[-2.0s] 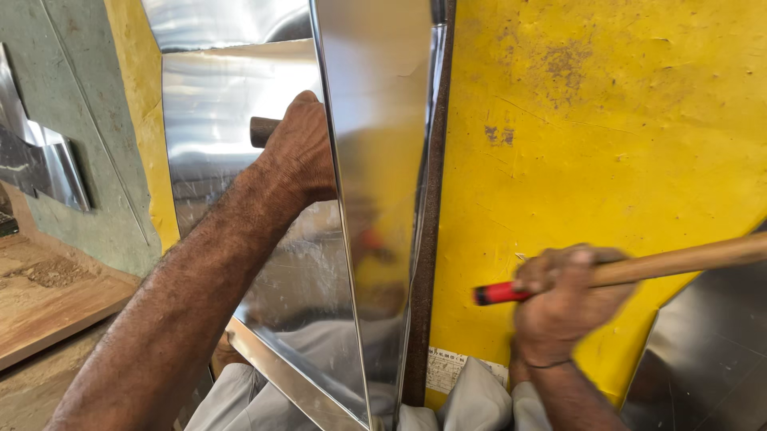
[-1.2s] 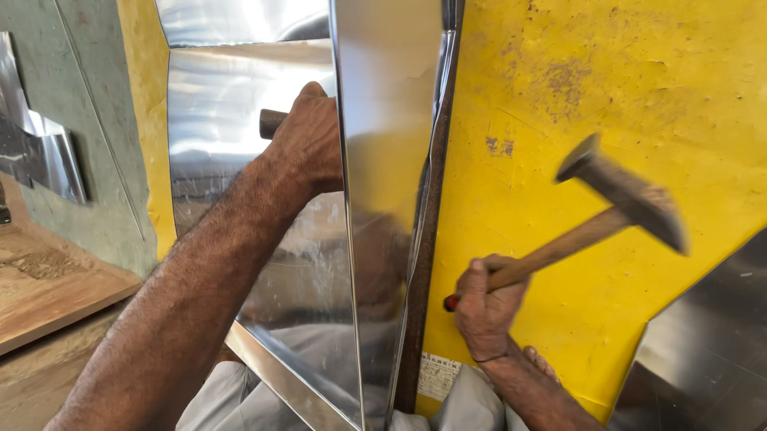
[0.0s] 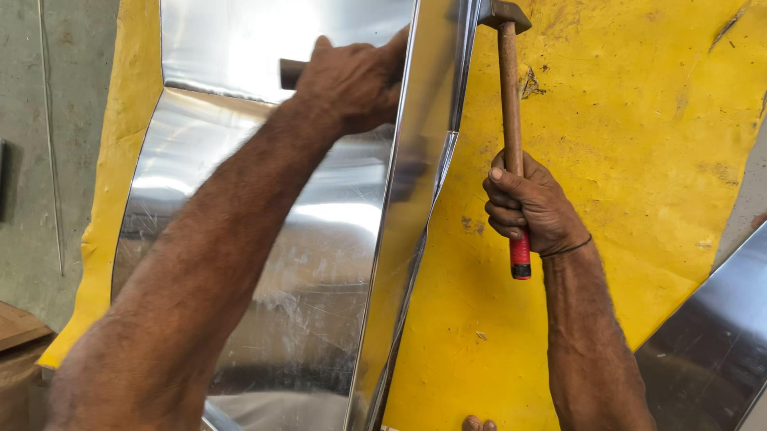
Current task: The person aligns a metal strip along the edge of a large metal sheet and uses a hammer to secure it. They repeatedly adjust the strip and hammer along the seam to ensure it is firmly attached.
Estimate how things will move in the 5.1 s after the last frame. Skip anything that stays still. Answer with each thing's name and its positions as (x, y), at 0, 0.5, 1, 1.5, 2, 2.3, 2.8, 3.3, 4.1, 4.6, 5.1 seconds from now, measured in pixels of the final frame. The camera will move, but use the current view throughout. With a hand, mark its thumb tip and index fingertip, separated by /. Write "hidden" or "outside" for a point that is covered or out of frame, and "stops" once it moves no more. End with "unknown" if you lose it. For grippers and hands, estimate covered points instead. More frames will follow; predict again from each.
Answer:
wooden-handled hammer with red tape: (512, 114) (524, 93) (523, 105) (668, 143) (541, 166) (630, 155) (502, 184) (524, 191) (492, 210) (498, 209) (501, 204)
dark steel backing block with handle: (314, 77) (312, 52) (312, 26) (313, 34) (313, 58) (315, 63) (310, 69) (312, 65) (316, 71) (330, 73) (346, 84)
left hand: (426, 83)/(426, 25) (411, 64)/(400, 34) (414, 46)/(384, 35) (407, 52)/(379, 49) (418, 97)/(390, 75) (415, 100)/(386, 76) (415, 99)/(388, 76) (428, 104)/(398, 78) (416, 95)/(395, 75) (447, 97)/(433, 27) (404, 98)/(397, 27)
right hand: (499, 168)/(504, 175) (507, 146)/(516, 150) (482, 155)/(494, 163) (562, 165)/(563, 175) (490, 212)/(498, 221) (532, 194)/(539, 202) (479, 221)/(487, 226) (476, 241)/(484, 244) (455, 257)/(463, 263) (460, 257)/(470, 262) (462, 258)/(471, 261)

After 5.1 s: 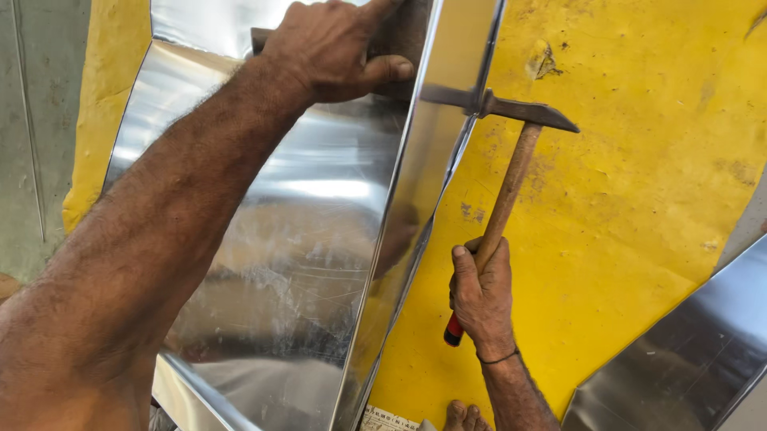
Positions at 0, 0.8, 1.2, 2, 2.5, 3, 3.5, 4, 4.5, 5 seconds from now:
wooden-handled hammer with red tape: (507, 198) (543, 212) (557, 213) (568, 221) (610, 259) (553, 191) (658, 277) (565, 181) (636, 195) (575, 172)
dark steel backing block with handle: (348, 54) (348, 62) (344, 59) (353, 59) (356, 54) (360, 45) (368, 43) (395, 47) (428, 49) (384, 76)
left hand: (412, 74)/outside (454, 102)/(433, 61) (453, 99)/(432, 58) (459, 83)/(454, 40) (456, 73)/(454, 42) (451, 65)/(454, 25) (477, 53)/outside (494, 43)/outside (492, 37)/outside unknown
right hand: (461, 251)/(470, 256) (489, 257)/(494, 260) (488, 256)/(495, 261) (473, 254)/(482, 257) (500, 251)/(509, 255) (506, 239)/(512, 244) (559, 244)/(564, 252) (518, 227)/(527, 231) (524, 216)/(532, 220) (507, 228)/(521, 229)

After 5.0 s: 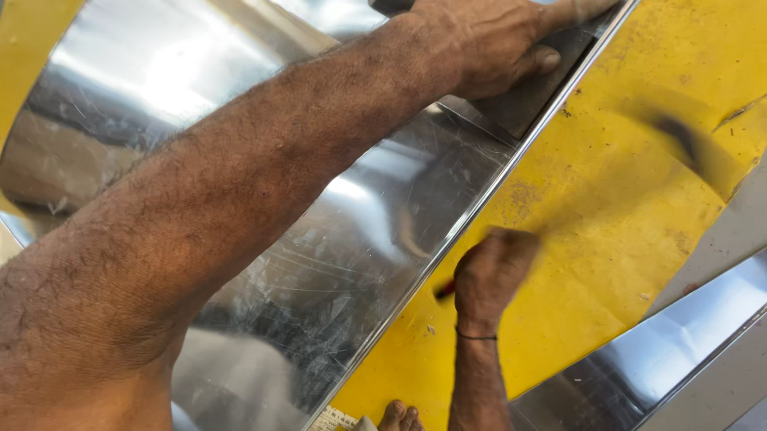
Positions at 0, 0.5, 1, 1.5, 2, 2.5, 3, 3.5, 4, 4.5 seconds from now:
wooden-handled hammer with red tape: (587, 204) (493, 258) (497, 257) (520, 258) (506, 257) (579, 297) (472, 282) (563, 348) (482, 286) (548, 295)
dark steel backing block with handle: (437, 60) (386, 73) (364, 92) (372, 93) (360, 91) (354, 99) (340, 123) (345, 118) (349, 106) (341, 89)
right hand: (510, 242)/(522, 246) (469, 269)/(465, 276) (478, 264)/(474, 266) (489, 262)/(487, 268) (484, 269)/(485, 270) (520, 288)/(519, 288) (455, 296)/(459, 291) (498, 328)/(504, 326) (474, 307)/(482, 306) (501, 296)/(506, 297)

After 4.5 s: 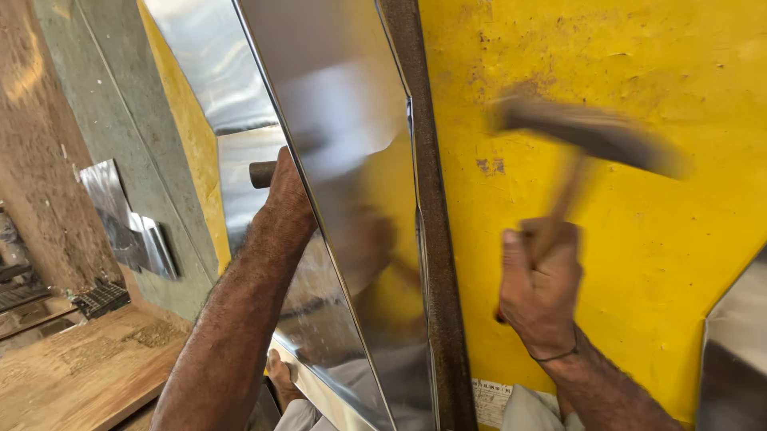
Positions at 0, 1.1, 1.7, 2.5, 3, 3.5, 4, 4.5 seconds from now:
wooden-handled hammer with red tape: (561, 204) (610, 170) (499, 170) (468, 180) (458, 233) (473, 167) (584, 155) (473, 221)
dark steel backing block with handle: (266, 175) (278, 153) (324, 148) (345, 145) (329, 233) (315, 167) (284, 140) (293, 165)
large shiny metal sheet: (258, 144) (258, 144) (258, 144) (258, 144) (274, 217) (276, 197) (279, 152) (279, 152)
tapered shiny metal strip: (351, 132) (351, 132) (351, 132) (351, 132) (356, 161) (370, 147) (377, 175) (377, 175)
left hand: (369, 153)/(360, 149) (376, 132)/(349, 142) (375, 117)/(357, 51) (371, 119)/(360, 58) (387, 227)/(384, 173) (388, 133)/(368, 94) (370, 121)/(357, 107) (372, 152)/(358, 146)
right hand: (501, 236)/(513, 232) (514, 201)/(534, 192) (456, 197)/(471, 187) (438, 201)/(451, 197) (429, 268)/(444, 258) (434, 197)/(449, 187) (524, 172)/(525, 185) (469, 234)/(481, 238)

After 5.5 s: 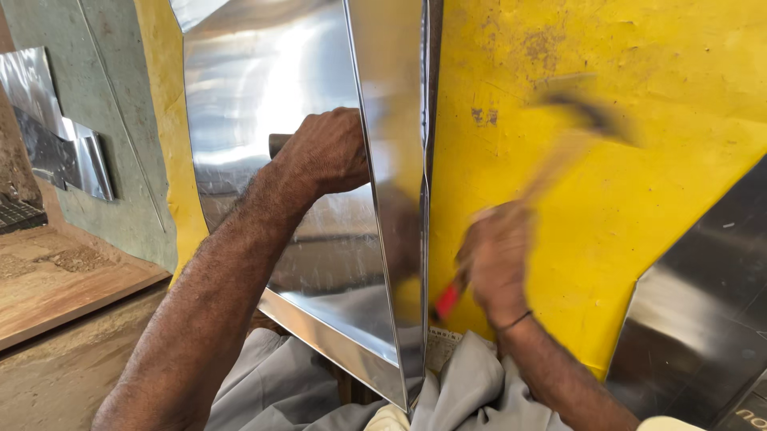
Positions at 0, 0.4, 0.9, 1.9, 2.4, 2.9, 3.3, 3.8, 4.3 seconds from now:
wooden-handled hammer with red tape: (539, 186) (482, 213) (606, 212) (531, 160) (640, 200) (506, 134) (477, 135) (545, 100) (659, 108)
dark steel backing block with handle: (306, 150) (301, 164) (296, 147) (285, 99) (286, 76) (282, 66) (277, 62) (272, 57) (288, 37)
left hand: (392, 144)/(365, 140) (399, 156)/(373, 146) (385, 129)/(361, 145) (374, 95)/(357, 94) (382, 84)/(369, 73) (382, 62)/(360, 62) (381, 49)/(355, 54) (375, 42)/(346, 48) (386, 14)/(355, 37)
right hand: (492, 210)/(497, 216) (484, 233)/(499, 232) (516, 223)/(527, 227) (508, 188)/(523, 191) (593, 140)/(610, 141) (520, 140)/(538, 139) (505, 133)/(518, 130) (519, 122)/(541, 118) (548, 93)/(572, 94)

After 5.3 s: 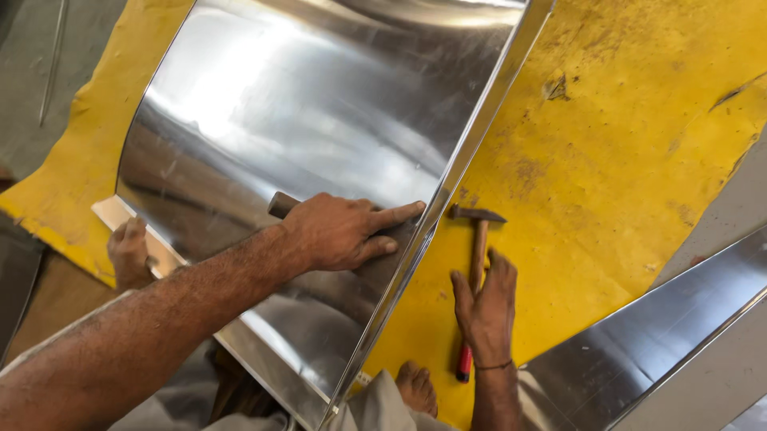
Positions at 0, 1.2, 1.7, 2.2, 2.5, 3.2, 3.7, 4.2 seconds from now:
wooden-handled hammer with red tape: (476, 278) (487, 275) (487, 275) (487, 275) (487, 275) (471, 272) (389, 330) (427, 385)
dark steel backing block with handle: (348, 237) (270, 304) (252, 341) (256, 340) (261, 340) (281, 302) (336, 245) (320, 260)
large shiny metal sheet: (336, 84) (218, 12) (177, 127) (204, 181) (223, 224) (280, 176) (309, 147) (309, 147)
tapered shiny metal strip: (497, 90) (398, 22) (301, 291) (302, 337) (303, 363) (352, 294) (370, 267) (370, 267)
left hand: (397, 248)/(418, 207) (261, 325)/(300, 266) (246, 361)/(288, 298) (253, 357)/(290, 308) (263, 355)/(298, 308) (291, 319)/(323, 267) (360, 264)/(389, 217) (347, 281)/(373, 239)
right hand: (453, 278)/(487, 251) (363, 302)/(395, 257) outside outside outside/(275, 401) (437, 326)/(459, 331) (354, 375)/(353, 379) (364, 401)/(362, 410)

